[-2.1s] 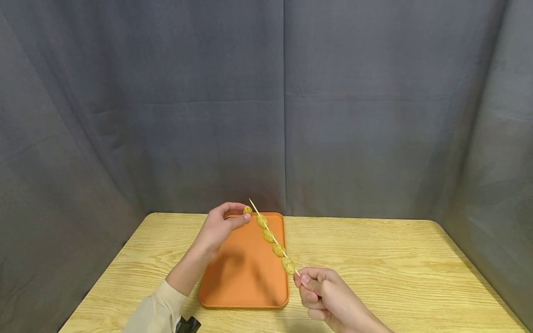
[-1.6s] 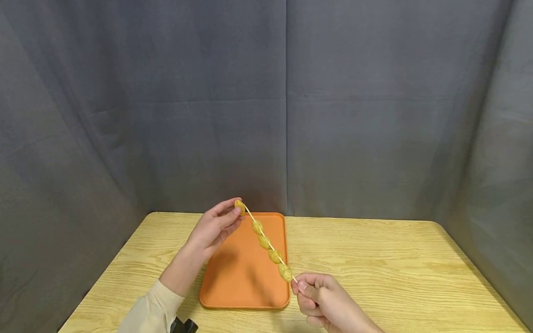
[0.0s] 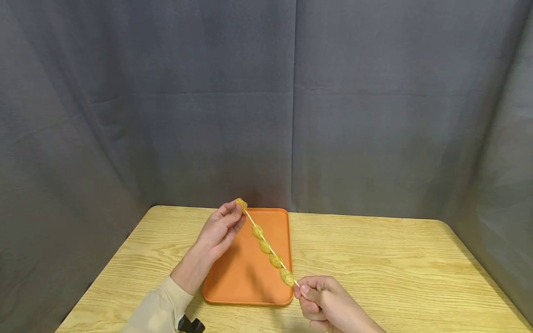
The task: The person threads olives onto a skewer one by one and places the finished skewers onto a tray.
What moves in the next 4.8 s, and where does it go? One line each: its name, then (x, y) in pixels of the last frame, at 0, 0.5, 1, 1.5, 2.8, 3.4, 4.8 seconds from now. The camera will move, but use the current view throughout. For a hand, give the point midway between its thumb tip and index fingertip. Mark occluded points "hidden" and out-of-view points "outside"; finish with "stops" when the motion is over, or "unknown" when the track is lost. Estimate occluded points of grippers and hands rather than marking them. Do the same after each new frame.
green olive: (242, 204) (253, 211) (254, 211) (243, 203) (240, 201) (244, 202) (258, 209)
left hand: (242, 203) (253, 209) (255, 209) (245, 202) (241, 195) (245, 197) (258, 203)

